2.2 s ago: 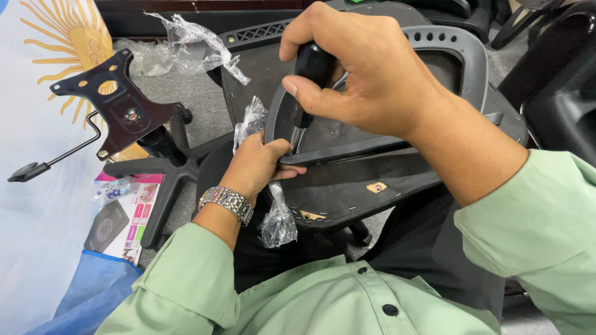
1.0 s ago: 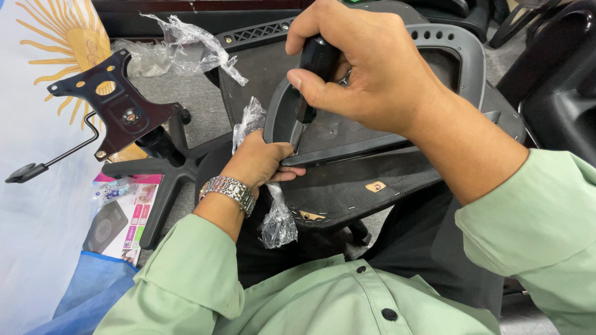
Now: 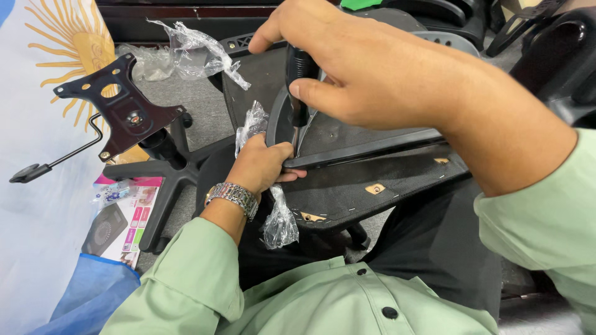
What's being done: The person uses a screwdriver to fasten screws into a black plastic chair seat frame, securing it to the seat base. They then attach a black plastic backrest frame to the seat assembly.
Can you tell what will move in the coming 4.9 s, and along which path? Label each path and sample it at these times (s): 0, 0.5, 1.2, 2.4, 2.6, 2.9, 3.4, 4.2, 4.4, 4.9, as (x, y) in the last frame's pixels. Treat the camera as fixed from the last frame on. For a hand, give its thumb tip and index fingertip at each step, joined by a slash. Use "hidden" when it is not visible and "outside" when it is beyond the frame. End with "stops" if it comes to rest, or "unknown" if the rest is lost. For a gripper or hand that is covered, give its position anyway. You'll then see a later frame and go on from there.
black-handled screwdriver: (299, 102) (300, 106) (300, 104) (296, 108) (306, 111) (297, 107) (304, 109) (308, 110) (308, 104) (298, 115)
left hand: (290, 146)/(292, 145) (289, 144)/(291, 145) (287, 131)/(295, 143) stops
right hand: (301, 95)/(266, 49) (305, 117)/(271, 84) (286, 73)/(301, 56) (284, 103)/(249, 75) (305, 82)/(321, 70) (280, 99)/(263, 77) (304, 104)/(264, 84) (301, 92)/(313, 83) (309, 92)/(289, 43) (292, 111)/(295, 79)

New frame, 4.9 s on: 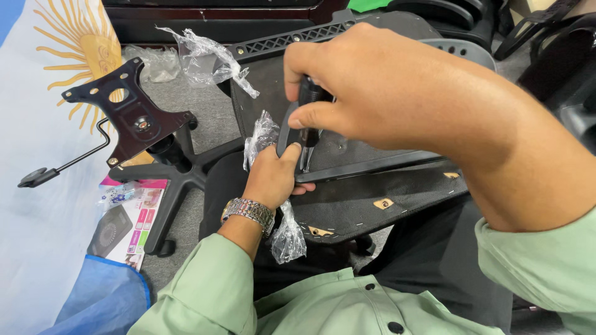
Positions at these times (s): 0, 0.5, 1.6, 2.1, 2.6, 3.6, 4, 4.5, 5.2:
black-handled screwdriver: (310, 128) (314, 120) (321, 120) (426, 99) (358, 90) (358, 90) (358, 90) (352, 97) (387, 84)
black plastic armrest frame with holes: (374, 165) (376, 164) (376, 164) (384, 159) (383, 183) (387, 142) (379, 151) (361, 165) (364, 171)
left hand: (297, 141)/(304, 156) (297, 142)/(306, 155) (297, 143)/(304, 156) (295, 142)/(302, 152) (290, 169)/(294, 177) (305, 104)/(298, 111) (283, 64)/(290, 67) (265, 81)/(286, 100) (275, 120)/(272, 122)
right hand: (304, 125)/(308, 92) (318, 121)/(306, 101) (307, 107)/(326, 88) (451, 69)/(447, 73) (399, 107)/(388, 97) (501, 42)/(471, 52) (461, 38)/(431, 41) (373, 107)/(352, 92) (388, 95)/(380, 85)

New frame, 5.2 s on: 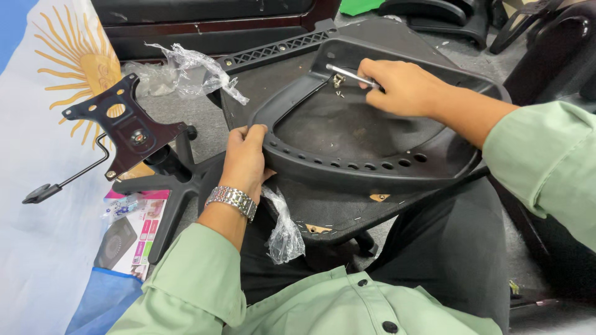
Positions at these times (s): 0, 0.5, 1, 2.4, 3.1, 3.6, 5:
black-handled screwdriver: (371, 83) (353, 88) (361, 89) (386, 146) (379, 138) (378, 141) (379, 150)
black plastic armrest frame with holes: (354, 170) (352, 170) (356, 174) (354, 183) (347, 163) (349, 172) (344, 177)
left hand: (262, 125)/(261, 127) (270, 127)/(265, 128) (273, 130)/(264, 135) (270, 128)/(262, 128) (308, 144)/(325, 150) (320, 158)/(316, 157) (315, 165)/(309, 153)
right hand: (373, 93)/(365, 84) (346, 96)/(349, 90) (348, 100)/(350, 99) (350, 174)/(354, 172) (348, 155)/(350, 160) (346, 157)/(350, 158) (342, 164)/(351, 165)

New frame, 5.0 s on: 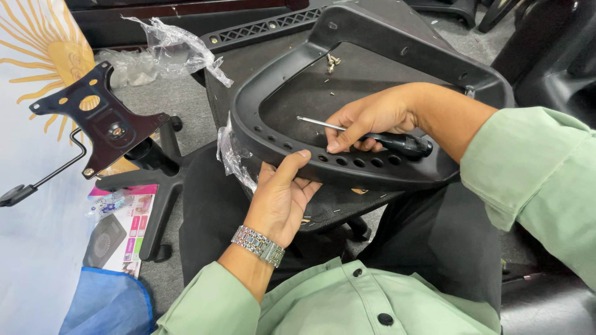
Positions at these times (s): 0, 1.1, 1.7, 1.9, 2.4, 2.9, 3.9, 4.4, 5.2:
black-handled screwdriver: (371, 136) (382, 105) (399, 107) (397, 111) (396, 109) (401, 105) (408, 85) (414, 98) (392, 96)
black plastic armrest frame with holes: (335, 166) (343, 169) (342, 169) (342, 169) (342, 169) (345, 163) (348, 170) stops
small silver screw: hidden (324, 150) (324, 150) (324, 150) (324, 150) (326, 140) (313, 104) (313, 99) (322, 150)
left hand: (305, 155)/(298, 142) (299, 152)/(297, 151) (299, 153)/(295, 145) (298, 152)/(295, 146) (298, 152)/(295, 144) (293, 145)/(295, 174) (308, 105)/(313, 106) (310, 102)/(315, 96) (329, 179)/(314, 153)
right hand: (333, 152)/(342, 153) (398, 116)/(370, 99) (429, 113)/(393, 96) (423, 121)/(387, 100) (429, 114)/(388, 100) (433, 111)/(399, 93) (446, 96)/(413, 73) (450, 91)/(415, 92) (412, 102)/(390, 93)

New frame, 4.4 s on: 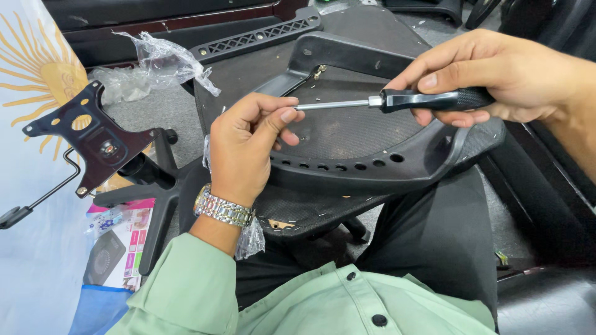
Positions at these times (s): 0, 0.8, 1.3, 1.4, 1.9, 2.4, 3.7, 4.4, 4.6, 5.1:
black-handled screwdriver: (391, 100) (371, 100) (357, 102) (356, 102) (342, 103) (316, 99) (301, 98) (310, 93) (305, 98) (306, 96)
small silver screw: (295, 108) (310, 156) (311, 158) (311, 157) (309, 159) hidden hidden hidden hidden hidden
left hand: (290, 110)/(295, 105) (316, 184)/(302, 159) (316, 183)/(303, 163) (316, 183)/(303, 163) (315, 184)/(301, 163) (310, 185)/(294, 164) (310, 210)/(292, 163) (313, 211)/(296, 160) (312, 209)/(294, 161) (315, 210)/(291, 169)
right hand: (424, 91)/(392, 95) (390, 105)/(370, 97) (377, 99)/(360, 95) (374, 101)/(357, 94) (360, 97)/(338, 95) (301, 79)/(307, 77) (286, 19)/(270, 36) (295, 39)/(300, 34) (292, 36)/(258, 27) (289, 43)/(274, 40)

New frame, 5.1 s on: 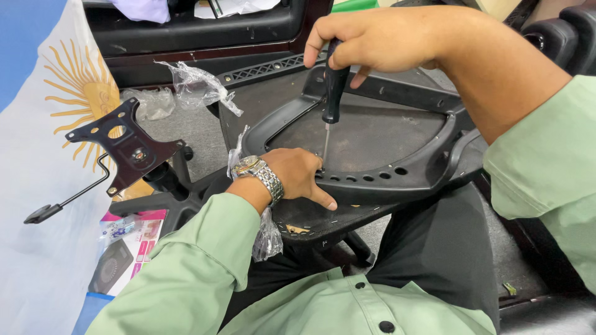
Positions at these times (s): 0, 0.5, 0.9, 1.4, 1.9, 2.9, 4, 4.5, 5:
black-handled screwdriver: (332, 109) (332, 111) (332, 111) (330, 111) (339, 112) (335, 110) (336, 113) (350, 103) (364, 146)
black plastic armrest frame with holes: (349, 183) (350, 183) (350, 185) (349, 185) (350, 184) (351, 185) (352, 187) (354, 184) (339, 192)
left hand: (331, 214)/(308, 177) (334, 214)/(310, 176) (334, 215)/(312, 175) (334, 216)/(312, 178) (333, 215)/(313, 175) (335, 209)/(316, 173) (336, 211)/(316, 177) (339, 209)/(319, 174) (301, 124)/(271, 109)
right hand: (322, 64)/(307, 62) (322, 55)/(312, 56) (321, 53)/(301, 49) (320, 57)/(306, 50) (331, 67)/(324, 40) (326, 69)/(338, 65) (326, 60)/(321, 72) (347, 38)/(353, 54) (390, 127)/(386, 124)

